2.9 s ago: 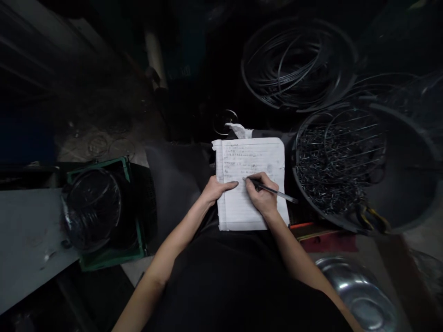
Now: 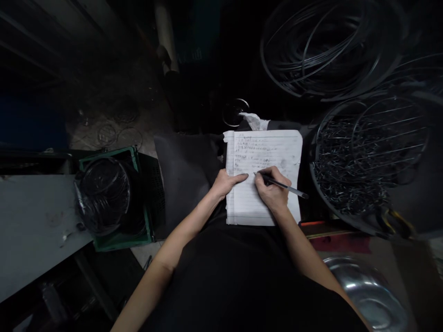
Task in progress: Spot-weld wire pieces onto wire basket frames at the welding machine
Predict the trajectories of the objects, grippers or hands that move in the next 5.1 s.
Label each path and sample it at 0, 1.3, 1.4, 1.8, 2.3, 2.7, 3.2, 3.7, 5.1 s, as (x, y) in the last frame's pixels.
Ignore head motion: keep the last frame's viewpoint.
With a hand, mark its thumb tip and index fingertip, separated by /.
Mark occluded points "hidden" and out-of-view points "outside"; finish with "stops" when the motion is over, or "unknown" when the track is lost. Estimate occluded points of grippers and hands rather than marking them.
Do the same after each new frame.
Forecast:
black pen: (281, 185) (283, 185) (285, 185) (289, 189) (285, 189) (291, 189) (294, 189) (295, 189) (298, 191)
right hand: (259, 174)/(260, 176) (260, 174)/(262, 176) (261, 174)/(263, 176) (264, 176)/(265, 177) (261, 175)/(262, 177) (267, 177)/(269, 179) (269, 175)/(270, 177) (269, 176)/(272, 178) (273, 176)/(275, 178)

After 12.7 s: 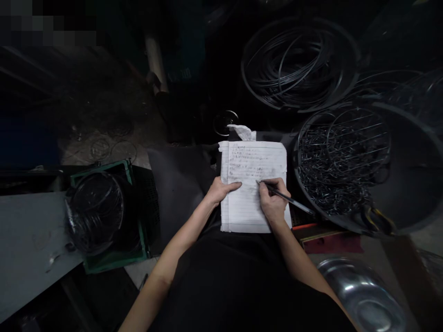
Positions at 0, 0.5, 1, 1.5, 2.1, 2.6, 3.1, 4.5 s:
black pen: (283, 196) (284, 196) (289, 195) (288, 201) (281, 198) (298, 201) (317, 204) (279, 197)
small black pen cap: hidden hidden hidden hidden (239, 177) (234, 173) (229, 169) hidden
left hand: (243, 184)/(239, 178) (243, 184)/(239, 178) (244, 184)/(240, 178) (227, 171)/(227, 171) (242, 187)/(235, 176) unknown
right hand: (261, 183)/(263, 185) (262, 183)/(263, 185) (267, 183)/(268, 184) (264, 186)/(263, 187) (260, 184)/(257, 177) unknown

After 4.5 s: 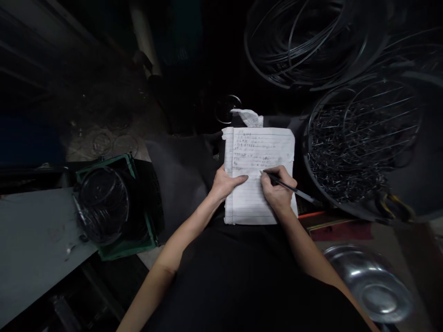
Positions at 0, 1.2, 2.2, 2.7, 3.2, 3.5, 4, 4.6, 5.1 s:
black pen: (287, 187) (296, 188) (293, 185) (302, 187) (296, 185) (297, 187) (297, 186) (296, 188) (313, 188)
right hand: (264, 175)/(265, 175) (272, 174)/(272, 175) (268, 175)/(268, 176) (276, 174)/(277, 175) (271, 173)/(272, 174) (272, 174)/(272, 175) (271, 175)/(272, 175) (272, 176)/(272, 177) (285, 174)/(285, 175)

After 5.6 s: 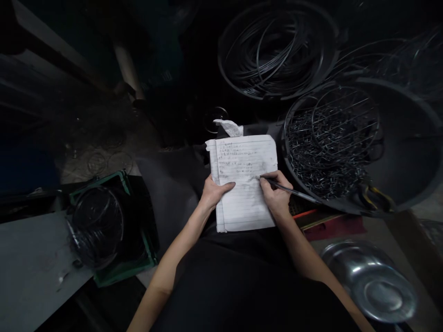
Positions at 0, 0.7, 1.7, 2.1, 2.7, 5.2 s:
white lined notebook: (244, 183) (245, 183) (244, 184) (248, 184) (248, 184) (239, 165)
black pen: (287, 189) (283, 189) (286, 188) (307, 195) (288, 207) hidden
small black pen cap: hidden hidden hidden (192, 170) (220, 194) hidden
left hand: (237, 183)/(227, 173) (235, 184)/(226, 174) (235, 184)/(226, 174) (203, 172)/(197, 167) (227, 195)/(216, 174) (217, 156)/(216, 155)
right hand: (262, 179)/(262, 180) (259, 179)/(259, 180) (262, 179)/(262, 180) (271, 178)/(276, 175) (249, 197)/(251, 195) (267, 9)/(270, 13)

